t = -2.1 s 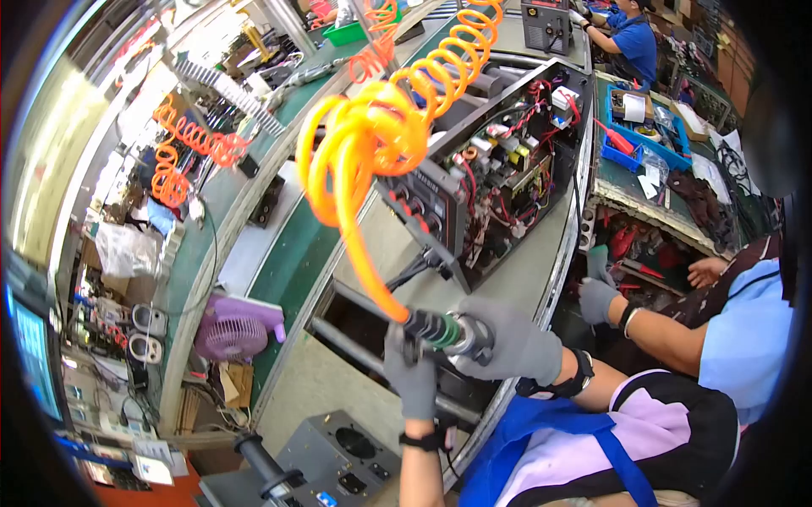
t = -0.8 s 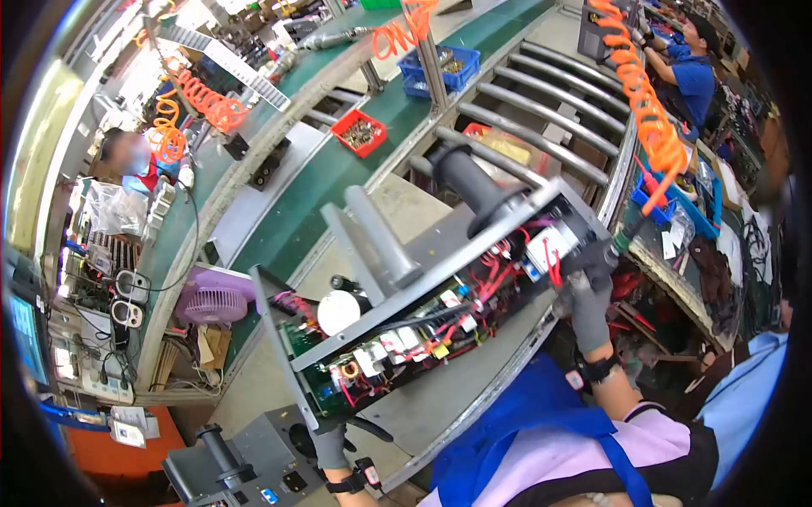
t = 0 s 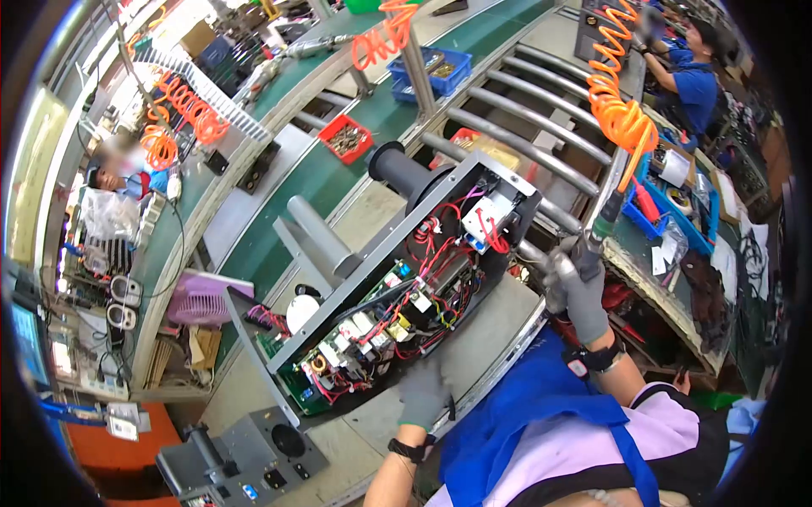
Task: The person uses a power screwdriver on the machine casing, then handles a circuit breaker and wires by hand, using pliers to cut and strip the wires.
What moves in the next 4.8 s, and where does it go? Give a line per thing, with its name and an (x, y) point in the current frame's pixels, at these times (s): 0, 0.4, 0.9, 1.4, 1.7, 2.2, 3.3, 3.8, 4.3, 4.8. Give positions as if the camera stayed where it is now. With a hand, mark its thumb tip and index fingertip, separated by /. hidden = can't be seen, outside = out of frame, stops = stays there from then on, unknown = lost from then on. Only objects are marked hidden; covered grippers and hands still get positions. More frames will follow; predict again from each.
pneumatic power screwdriver: (585, 256) (583, 330) (662, 141) (579, 117) (569, 111) (569, 116) (573, 116) (557, 110) (551, 121) (552, 123)
gray open machine casing: (384, 292) (384, 292) (393, 285) hidden hidden hidden hidden hidden hidden (446, 213)
left hand: (456, 376)/(437, 356) (609, 331)/(611, 285) (507, 272)/(471, 249) unknown
right hand: (558, 258)/(560, 250) (565, 328)/(569, 294) (663, 132)/(646, 115) (577, 107)/(567, 100) (570, 103)/(558, 95) (569, 108)/(560, 98) (577, 108)/(565, 98) (558, 99)/(548, 92) (549, 104)/(538, 104) (555, 104)/(543, 104)

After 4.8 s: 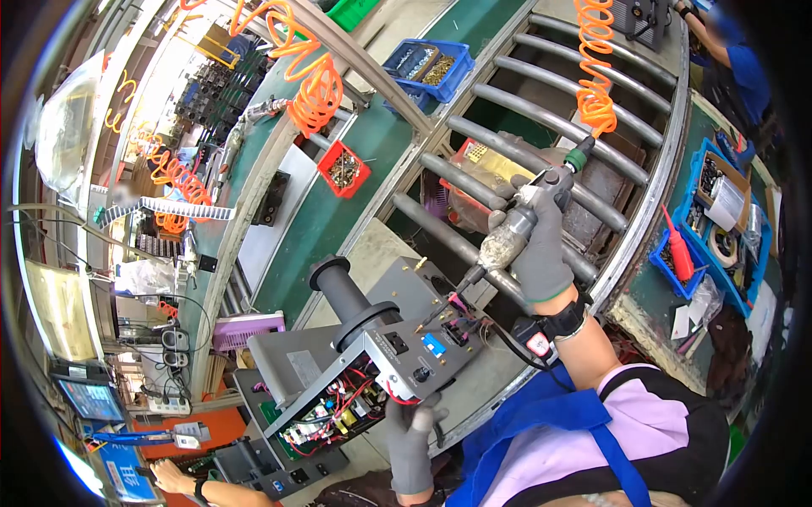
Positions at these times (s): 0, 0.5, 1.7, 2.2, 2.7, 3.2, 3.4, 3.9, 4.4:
pneumatic power screwdriver: (523, 218) (591, 240) (560, 249) (556, 250) (562, 254) (575, 265) (549, 247) stops
left hand: (422, 405)/(415, 384) (479, 353)/(502, 336) (426, 388)/(456, 384) (429, 386)/(456, 386) stops
right hand: (528, 190)/(516, 180) (601, 212)/(585, 198) (567, 220)/(548, 202) (557, 227)/(549, 221) (567, 228)/(560, 213) (580, 239)/(568, 213) (554, 221)/(543, 211) (546, 215)/(538, 205) (548, 218)/(534, 201)

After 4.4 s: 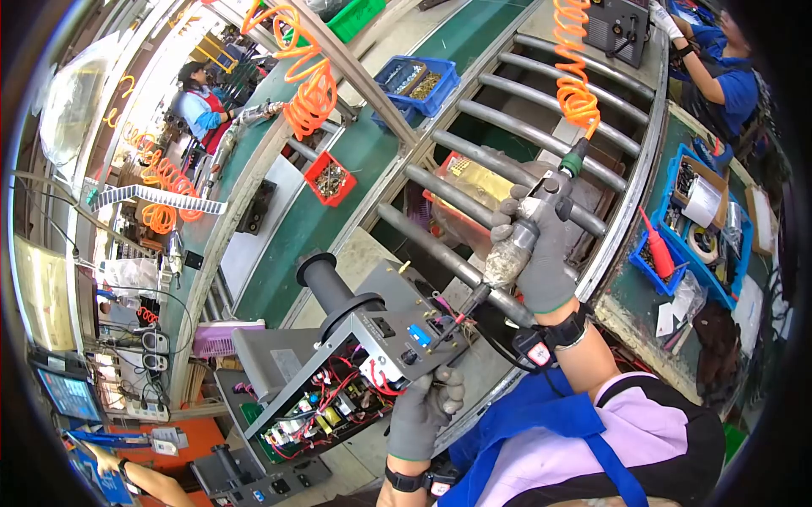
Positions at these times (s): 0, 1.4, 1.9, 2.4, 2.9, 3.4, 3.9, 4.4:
pneumatic power screwdriver: (525, 232) (571, 283) (548, 354) (572, 403) (582, 403) (583, 426) outside outside
white and blue circuit breaker: (384, 368) (384, 368) (384, 368) (394, 357) (433, 386) (453, 385) (466, 395) (463, 390)
left hand: (420, 375)/(440, 376) (460, 405)/(461, 400) (432, 421)/(425, 409) (401, 376)/(364, 357) (444, 422)/(415, 418) (441, 398)/(445, 374) (460, 408)/(449, 381) (464, 410)/(448, 387)
right hand: (528, 204)/(514, 191) (580, 254)/(569, 243) (574, 315)/(566, 291) (596, 365)/(597, 330) (607, 365)/(607, 328) (610, 391)/(613, 343) (491, 477)/(507, 422) (398, 467)/(399, 452)

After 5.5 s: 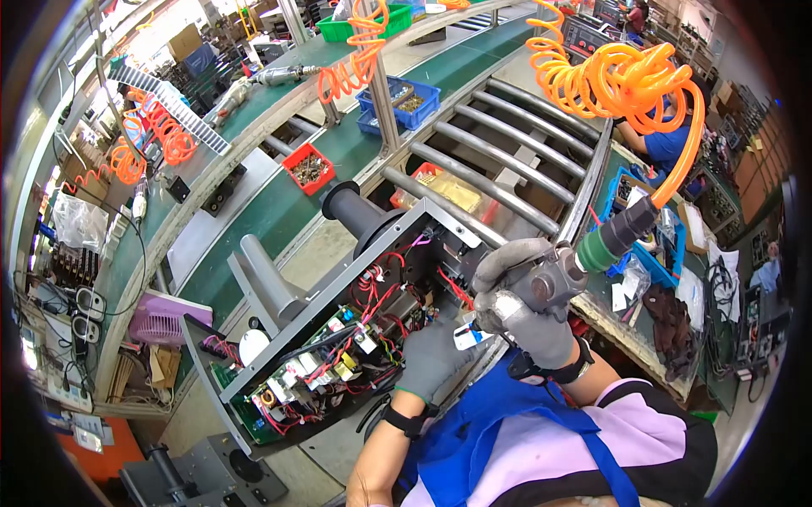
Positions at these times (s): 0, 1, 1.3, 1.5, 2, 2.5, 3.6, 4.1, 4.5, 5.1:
pneumatic power screwdriver: (540, 288) (581, 290) (652, 238) (622, 250) (597, 279) (603, 286) stops
white and blue circuit breaker: (472, 335) (466, 335) (466, 342) (468, 343) (473, 337) (474, 337) (466, 316) stops
black-handled pliers: (376, 411) (376, 411) (376, 411) (376, 411) (376, 411) (376, 411) (380, 411) (434, 392) (457, 344) (427, 344)
left hand: (484, 349)/(460, 332) (487, 351)/(462, 332) (470, 360)/(457, 327) (470, 359)/(458, 330) (471, 350)/(459, 323) (465, 352)/(453, 318) (406, 417)/(390, 416) (444, 396)/(437, 392) (429, 352)/(431, 350) (398, 361)/(391, 349)
right hand: (496, 300)/(497, 264) (529, 307)/(537, 264) (644, 232)/(642, 202) (608, 256)/(615, 242) (590, 287)/(602, 267) (479, 350)/(468, 313) (467, 397)/(456, 385) (454, 431)/(419, 387) (456, 342)/(444, 356) (425, 337)/(413, 356)

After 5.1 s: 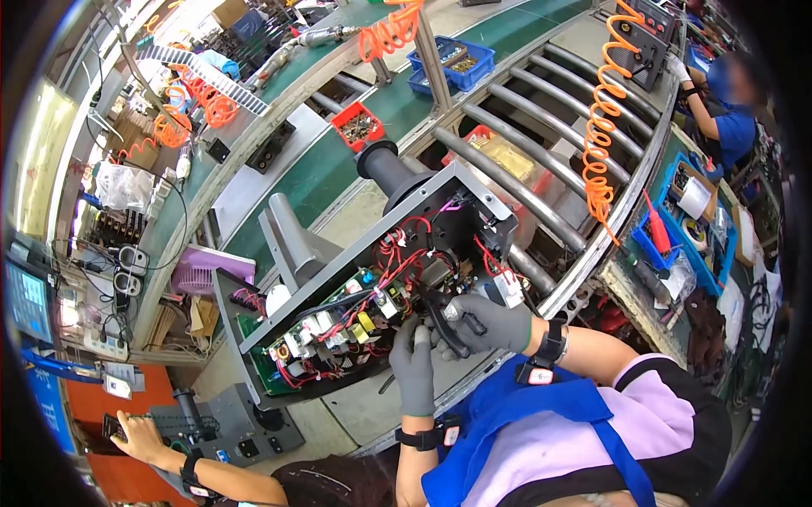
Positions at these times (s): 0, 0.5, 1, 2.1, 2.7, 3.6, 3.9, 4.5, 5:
black-handled pliers: (445, 318) (455, 319) (411, 373) (384, 370) (375, 374) stops
left hand: (421, 330)/(416, 317) (417, 329)/(416, 318) (383, 371)/(377, 363) (377, 381)/(378, 373) (365, 383)/(373, 374) (371, 387)/(379, 381) (364, 381)/(378, 378) (364, 380)/(370, 367) (362, 373)/(369, 362)
right hand: (449, 310)/(435, 327) (455, 321)/(447, 330) (419, 367)/(409, 382) (384, 355)/(379, 367) (374, 358)/(370, 367) (379, 358)/(373, 366) (375, 360)/(368, 366) (381, 358)/(379, 368) (373, 360)/(370, 367)

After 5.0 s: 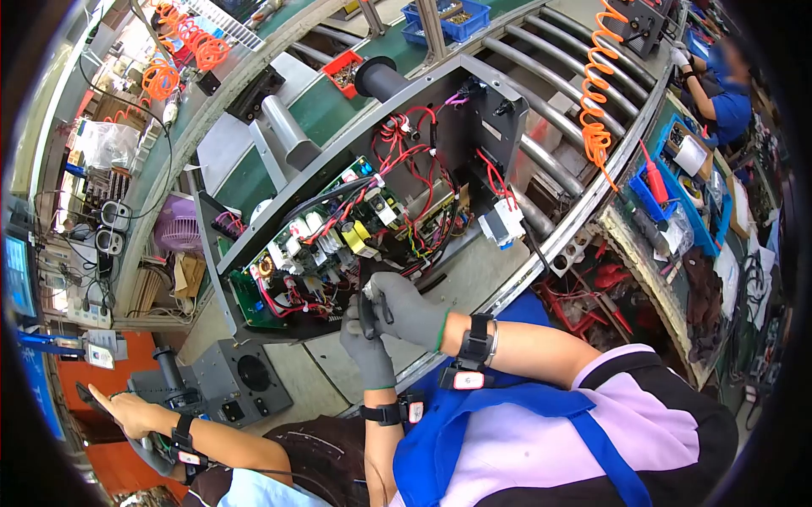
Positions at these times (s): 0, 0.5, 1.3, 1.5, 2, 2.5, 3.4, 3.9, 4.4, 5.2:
black-handled pliers: (372, 302) (377, 310) (384, 296) (384, 294) (460, 287) (471, 274) (478, 257) stops
pair of red wires: hidden (420, 239) (420, 239) (420, 239) (420, 239) (433, 235) (378, 311) (422, 259) (386, 291) (395, 291)
black sleeve tube: hidden (428, 286) (428, 286) (428, 286) (428, 286) (428, 286) (428, 286) (404, 309) (330, 356) (340, 341)
left hand: (354, 310)/(361, 298) (349, 334)/(348, 324) (371, 320)/(369, 307) (362, 324)/(361, 314) (394, 293)/(389, 280) (405, 251)/(398, 236) (428, 351)/(423, 343) (405, 318)/(397, 312) (292, 374)/(304, 351) (297, 352)/(314, 337)
right hand: (367, 289)/(364, 298) (373, 296)/(367, 303) (386, 289)/(375, 288) (384, 284)/(375, 287) (486, 318)/(463, 310) (475, 292)/(476, 259) (429, 342)/(421, 352) (485, 264)/(475, 261) (429, 318)/(409, 302) (428, 328)/(409, 322)

